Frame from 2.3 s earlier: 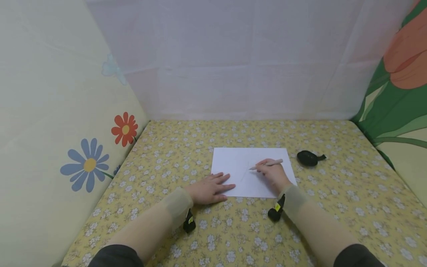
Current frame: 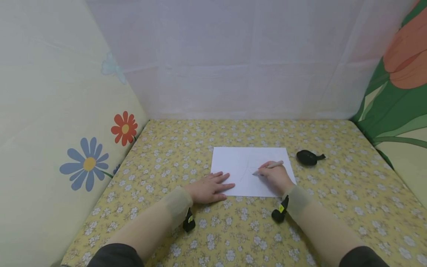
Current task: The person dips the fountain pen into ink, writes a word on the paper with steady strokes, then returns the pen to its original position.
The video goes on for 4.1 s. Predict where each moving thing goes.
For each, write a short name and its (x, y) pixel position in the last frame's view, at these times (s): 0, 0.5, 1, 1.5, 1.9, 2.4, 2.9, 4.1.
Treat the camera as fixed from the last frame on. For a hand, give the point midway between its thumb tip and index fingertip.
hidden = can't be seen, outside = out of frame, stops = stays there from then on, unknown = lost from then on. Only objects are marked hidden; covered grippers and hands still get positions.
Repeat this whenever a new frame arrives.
silver-gray pen: (268, 168) (270, 169) (272, 170) (274, 171) (274, 171) (275, 169) (276, 167) (306, 159)
right hand: (250, 171) (253, 173) (255, 174) (258, 175) (258, 175) (259, 171) (259, 167) (295, 155)

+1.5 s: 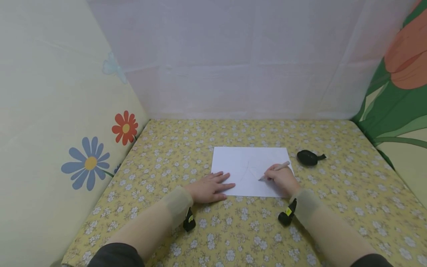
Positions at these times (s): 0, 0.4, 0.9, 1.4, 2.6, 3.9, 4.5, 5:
silver-gray pen: (274, 171) (275, 171) (275, 169) (276, 167) (307, 159) (335, 164) (328, 163) (325, 166)
right hand: (258, 175) (259, 175) (259, 171) (259, 167) (295, 155) (325, 159) (320, 162) (318, 166)

